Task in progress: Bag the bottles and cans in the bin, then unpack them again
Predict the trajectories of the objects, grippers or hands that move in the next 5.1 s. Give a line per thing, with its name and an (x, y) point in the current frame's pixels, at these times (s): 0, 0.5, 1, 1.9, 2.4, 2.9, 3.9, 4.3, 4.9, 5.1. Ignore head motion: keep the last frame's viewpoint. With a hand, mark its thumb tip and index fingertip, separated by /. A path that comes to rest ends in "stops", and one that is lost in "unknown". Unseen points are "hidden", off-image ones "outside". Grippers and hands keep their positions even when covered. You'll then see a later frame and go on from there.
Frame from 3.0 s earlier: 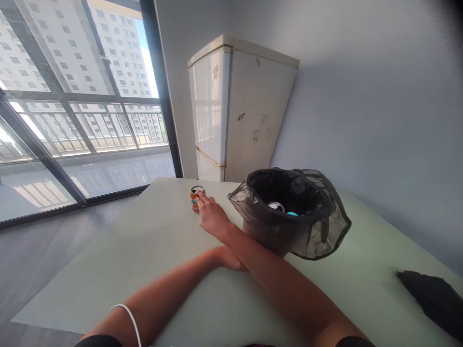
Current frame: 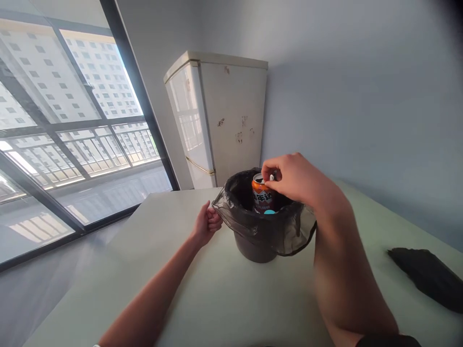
translucent black trash bag: (264, 214) (259, 200) (261, 200) (265, 180) (266, 184) (264, 178) (261, 189) (262, 187) (260, 189) (261, 191)
left hand: (214, 203)/(210, 222) (200, 163)/(193, 175) (194, 164)/(194, 175) (173, 157)/(176, 165) (166, 152)/(167, 161) (197, 157)/(200, 163) (199, 152)/(208, 167) (229, 172)/(231, 154) (220, 156)/(234, 170) (224, 162)/(239, 169)
right hand: (269, 181)/(268, 182) (326, 186)/(312, 173) (311, 173)/(307, 177) (352, 154)/(350, 151) unknown

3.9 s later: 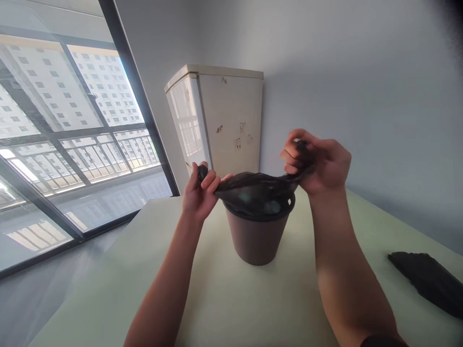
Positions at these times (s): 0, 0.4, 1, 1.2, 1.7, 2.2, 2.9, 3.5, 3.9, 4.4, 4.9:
translucent black trash bag: (257, 194) (258, 192) (255, 195) (256, 196) (254, 198) (253, 199) (255, 200) (249, 200) (253, 197) stops
left hand: (197, 160)/(206, 173) (226, 178)/(228, 161) (217, 163)/(231, 176) (220, 168)/(235, 175) (238, 182)/(241, 185) (243, 184)/(243, 188) (238, 185)/(245, 187) (239, 175)/(228, 196) (230, 173)/(231, 177) (212, 177)/(216, 177) (209, 182)/(215, 186)
right hand: (311, 143)/(296, 139) (284, 159)/(280, 155) (279, 173)/(260, 171) (270, 178)/(251, 164) (264, 178)/(262, 188) (241, 185)/(250, 175) (250, 185)/(256, 176) (238, 187)/(235, 188) (244, 180)/(256, 188) (265, 182)/(278, 189) unknown

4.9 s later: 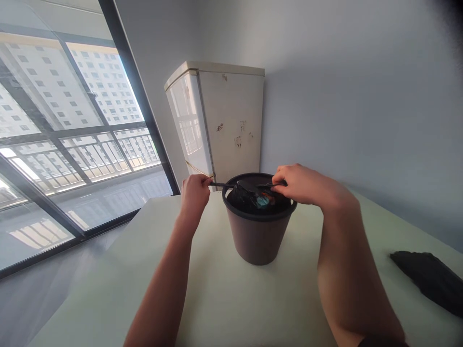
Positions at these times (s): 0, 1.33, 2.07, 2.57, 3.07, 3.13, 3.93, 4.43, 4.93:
orange soda can: hidden (267, 199) (238, 178) (234, 182) (236, 144) (239, 136) (327, 156) (392, 171) (346, 189)
translucent black trash bag: (255, 195) (248, 203) (235, 198) (223, 201) (214, 187) (212, 183) (329, 107) (369, 208) (353, 213)
left hand: (209, 181)/(215, 185) (220, 176)/(225, 173) (209, 176)/(212, 171) (193, 169)/(196, 163) (183, 129)/(184, 121) (186, 119)/(185, 110) unknown

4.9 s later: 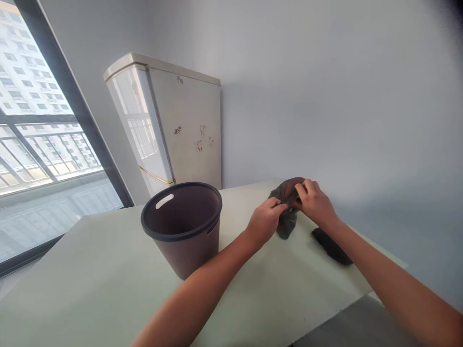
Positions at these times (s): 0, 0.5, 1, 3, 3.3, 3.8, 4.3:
orange soda can: (283, 189) (268, 198) (259, 199) hidden hidden hidden hidden
translucent black trash bag: (288, 207) (274, 214) (267, 212) (276, 234) stops
black trash bag: (331, 247) (331, 247) (331, 247) (185, 171) (160, 203) (188, 185) hidden
left hand: (279, 209)/(288, 210) (261, 228)/(264, 229) (260, 227)/(256, 219) (180, 195)/(179, 184) (141, 178)/(151, 180) (101, 165)/(112, 175) unknown
right hand: (297, 197)/(296, 192) (275, 208)/(273, 207) (282, 192)/(281, 185) (190, 148)/(187, 153) (193, 164)/(194, 153) (236, 149)/(235, 147) (229, 169)/(217, 163)

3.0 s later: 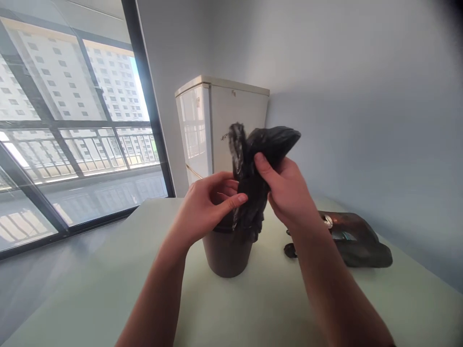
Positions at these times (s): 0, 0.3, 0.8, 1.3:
black trash bag: (257, 173) (233, 196) (246, 186) hidden
left hand: (245, 193)/(242, 184) (217, 174)/(220, 177) (186, 161)/(189, 169) unknown
right hand: (262, 155)/(252, 159) (260, 168)/(259, 159) (292, 158)/(290, 156) (292, 177)/(284, 171)

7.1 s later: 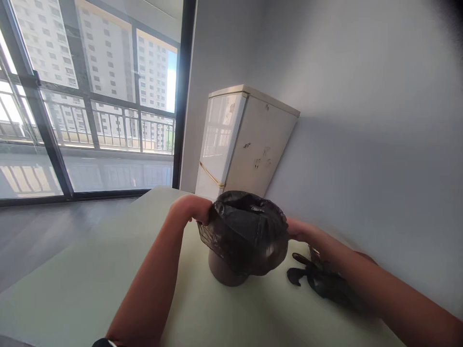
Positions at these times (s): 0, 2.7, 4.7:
black trash bag: (245, 231) (241, 235) (338, 220)
left hand: (201, 226)/(203, 224) (223, 194)/(227, 201) (245, 186)/(239, 183)

